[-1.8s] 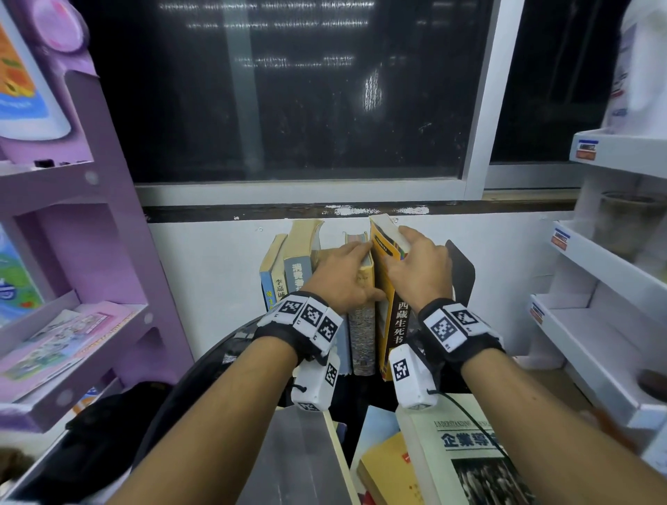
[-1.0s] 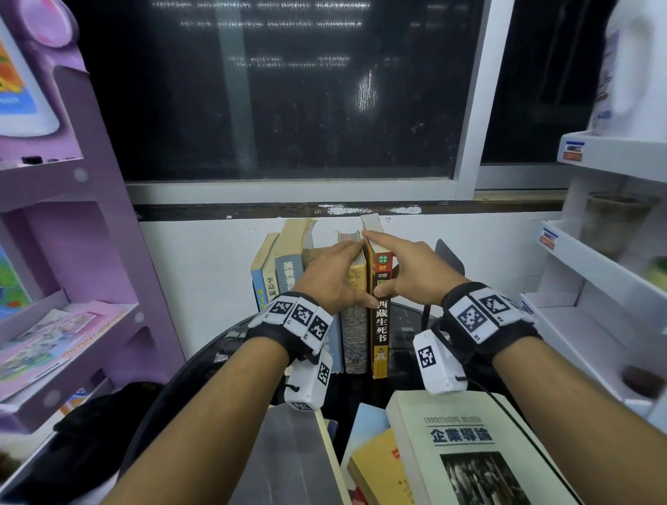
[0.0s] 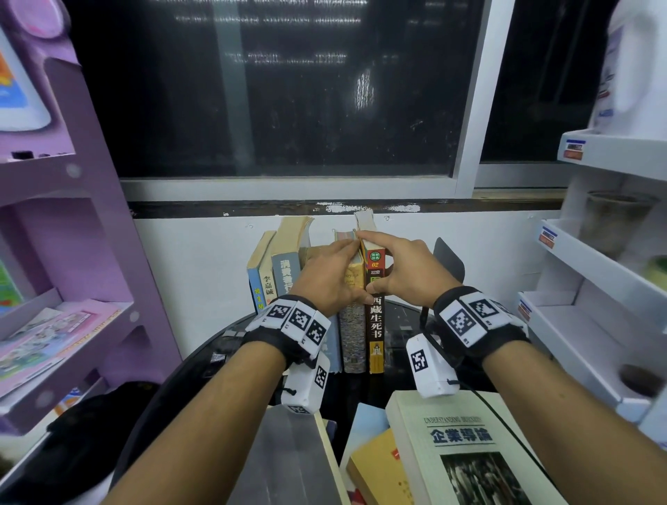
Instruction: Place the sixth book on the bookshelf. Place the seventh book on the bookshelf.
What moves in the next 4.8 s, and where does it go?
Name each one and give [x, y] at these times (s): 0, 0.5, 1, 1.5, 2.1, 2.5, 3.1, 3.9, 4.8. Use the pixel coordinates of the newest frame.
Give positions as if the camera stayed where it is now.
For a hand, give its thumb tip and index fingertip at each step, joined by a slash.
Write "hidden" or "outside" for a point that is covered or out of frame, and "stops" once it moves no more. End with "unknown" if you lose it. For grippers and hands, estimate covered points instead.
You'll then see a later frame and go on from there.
pale green textbook: [471, 458] [471, 458] [471, 458] [471, 458] [471, 458] [471, 458] [474, 463] [475, 459] [442, 348]
left hand: [374, 299]/[358, 241] [373, 298]/[359, 243] [369, 298]/[358, 245] [372, 312]/[357, 258] [415, 375]/[386, 329] [445, 425]/[391, 379] [445, 445]/[393, 397] [448, 445]/[418, 366] [413, 330]/[403, 259]
right hand: [367, 290]/[356, 233] [366, 287]/[358, 232] [370, 290]/[375, 225] [387, 316]/[391, 244] [456, 394]/[455, 349] [495, 446]/[503, 397] [508, 463]/[515, 417] [524, 495]/[521, 411] [517, 367]/[560, 276]

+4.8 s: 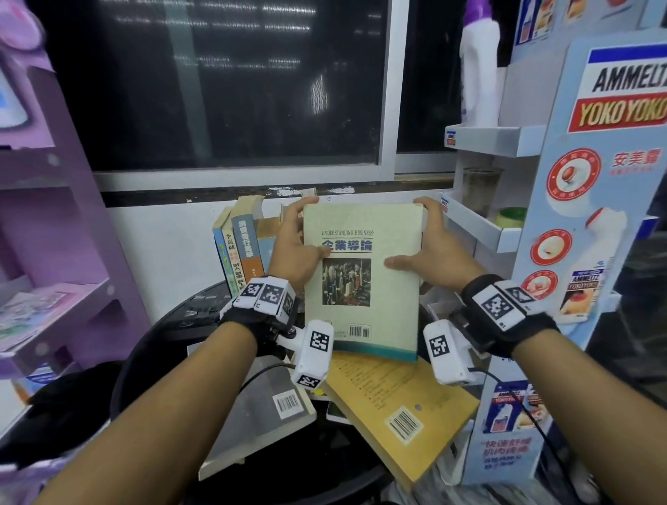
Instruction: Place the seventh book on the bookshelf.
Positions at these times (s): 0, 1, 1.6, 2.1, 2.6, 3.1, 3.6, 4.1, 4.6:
pale green textbook: [362, 279] [361, 286] [356, 295] [361, 292] [366, 270] [358, 241] [341, 250] [336, 255] [333, 259]
left hand: [328, 249]/[317, 203] [328, 229]/[324, 220] [325, 226]/[327, 222] [312, 223]/[309, 207] [309, 207]/[299, 189] [321, 206]/[310, 187] [321, 208]/[315, 195] [321, 212]/[316, 189] [317, 214]/[315, 195]
right hand: [388, 262]/[410, 206] [378, 245]/[386, 217] [351, 260]/[353, 207] [368, 244]/[374, 204] [369, 215]/[374, 183] [358, 194]/[361, 176] [333, 210]/[339, 191] [322, 214]/[327, 195] [326, 260]/[320, 207]

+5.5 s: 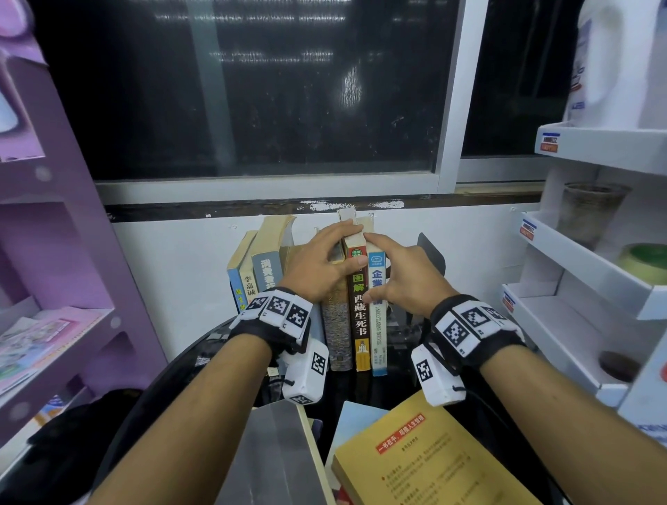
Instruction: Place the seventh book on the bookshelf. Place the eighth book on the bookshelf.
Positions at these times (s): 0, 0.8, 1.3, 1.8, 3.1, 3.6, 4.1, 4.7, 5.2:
pale green textbook: [378, 310] [374, 307] [374, 310] [376, 311] [355, 371] stops
gray paperback book: [276, 458] [276, 458] [276, 458] [276, 458] [276, 458] [295, 456] [293, 459] [286, 458] [265, 420]
left hand: [366, 256]/[362, 226] [364, 257]/[359, 225] [364, 256]/[358, 224] [366, 258]/[359, 227] [260, 406]/[254, 368] [230, 488]/[220, 425] [231, 486]/[220, 417] [220, 487]/[220, 403] [203, 443]/[199, 367]
right hand: [362, 297]/[363, 235] [364, 306]/[362, 239] [365, 303]/[363, 240] [364, 305]/[368, 234] [275, 412]/[301, 361] [248, 457]/[287, 417] [252, 478]/[287, 419] [248, 465]/[287, 409] [244, 410]/[278, 341]

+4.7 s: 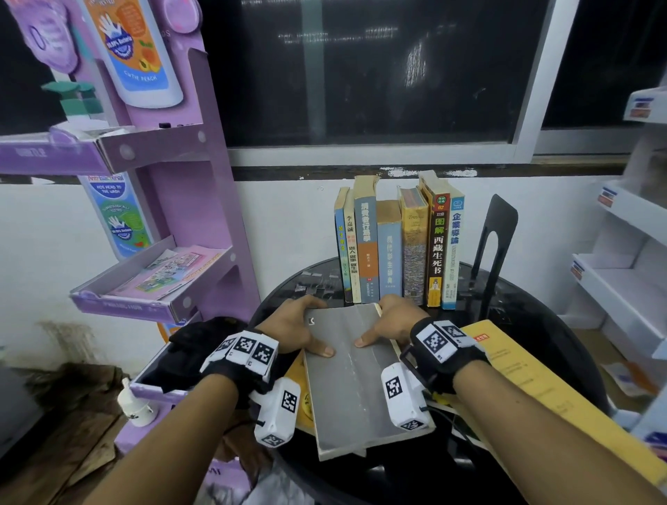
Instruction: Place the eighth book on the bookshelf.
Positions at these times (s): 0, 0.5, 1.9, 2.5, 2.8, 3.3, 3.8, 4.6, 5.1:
gray paperback book: [356, 377] [342, 343] [329, 308] [342, 299] [373, 285] [474, 283] [501, 276] [481, 256] [466, 263]
left hand: [331, 355]/[325, 308] [326, 318]/[319, 273] [309, 244]/[312, 238] [330, 226]/[330, 225] [359, 207]/[360, 197] [446, 196]/[435, 181] [463, 201]/[446, 184] [455, 215]/[451, 183] [455, 217]/[454, 196]
right hand: [351, 344]/[374, 318] [352, 304]/[373, 264] [336, 278]/[324, 229] [358, 259]/[349, 214] [400, 239]/[388, 195] [503, 229]/[496, 186] [528, 222]/[523, 182] [506, 211]/[498, 184] [467, 213]/[464, 193]

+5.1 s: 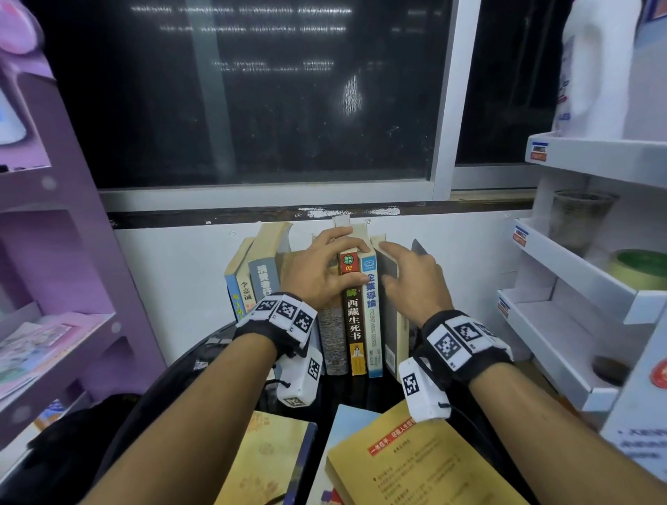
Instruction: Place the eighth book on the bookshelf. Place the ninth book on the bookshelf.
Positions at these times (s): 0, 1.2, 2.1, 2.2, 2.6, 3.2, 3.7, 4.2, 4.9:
gray paperback book: [394, 315] [384, 309] [382, 310] [382, 308] [383, 308] [385, 308] [386, 310] [391, 314] [391, 314]
left hand: [368, 277]/[366, 251] [366, 275]/[363, 250] [365, 275]/[361, 250] [365, 275]/[361, 250] [365, 275]/[362, 250] [366, 274]/[363, 249] [362, 286]/[357, 239] [364, 311]/[354, 260] [387, 429]/[364, 382]
right hand: [382, 270]/[378, 247] [377, 324]/[369, 250] [375, 323]/[368, 258] [373, 321]/[368, 258] [374, 321]/[369, 259] [376, 320]/[370, 251] [380, 324]/[376, 249] [393, 342]/[388, 269] [408, 436]/[414, 378]

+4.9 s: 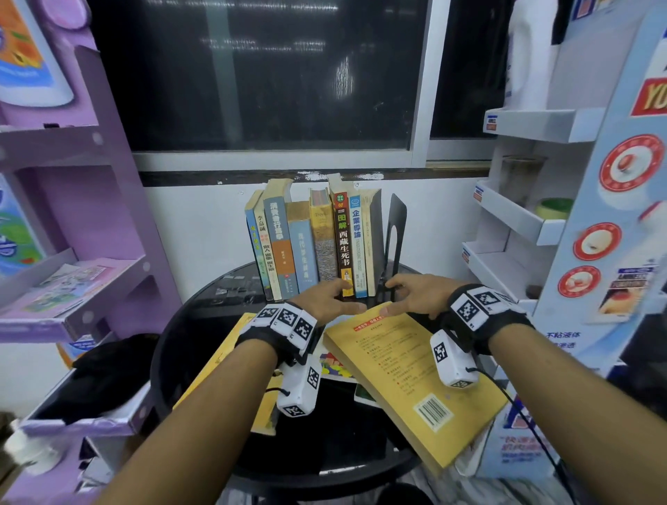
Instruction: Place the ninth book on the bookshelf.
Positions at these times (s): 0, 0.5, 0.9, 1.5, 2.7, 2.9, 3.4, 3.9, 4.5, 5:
large yellow book with red heading: [412, 380] [415, 379] [415, 382] [416, 374] [349, 279] [348, 281] [347, 284] [358, 294] [416, 283] [409, 267]
left hand: [366, 307]/[351, 287] [368, 352]/[350, 320] [369, 357]/[348, 338] [366, 344]/[357, 314] [323, 215]/[315, 211] [322, 216]/[316, 212] [325, 215]/[320, 209] [329, 209]/[327, 197] [365, 202]/[362, 181] [369, 207]/[365, 182]
right hand: [380, 310]/[387, 283] [395, 347]/[400, 311] [400, 351]/[398, 313] [404, 341]/[393, 298] [370, 235]/[384, 186] [368, 235]/[378, 206] [359, 236]/[349, 201] [364, 231]/[356, 195] [418, 211]/[420, 179] [413, 202]/[416, 172]

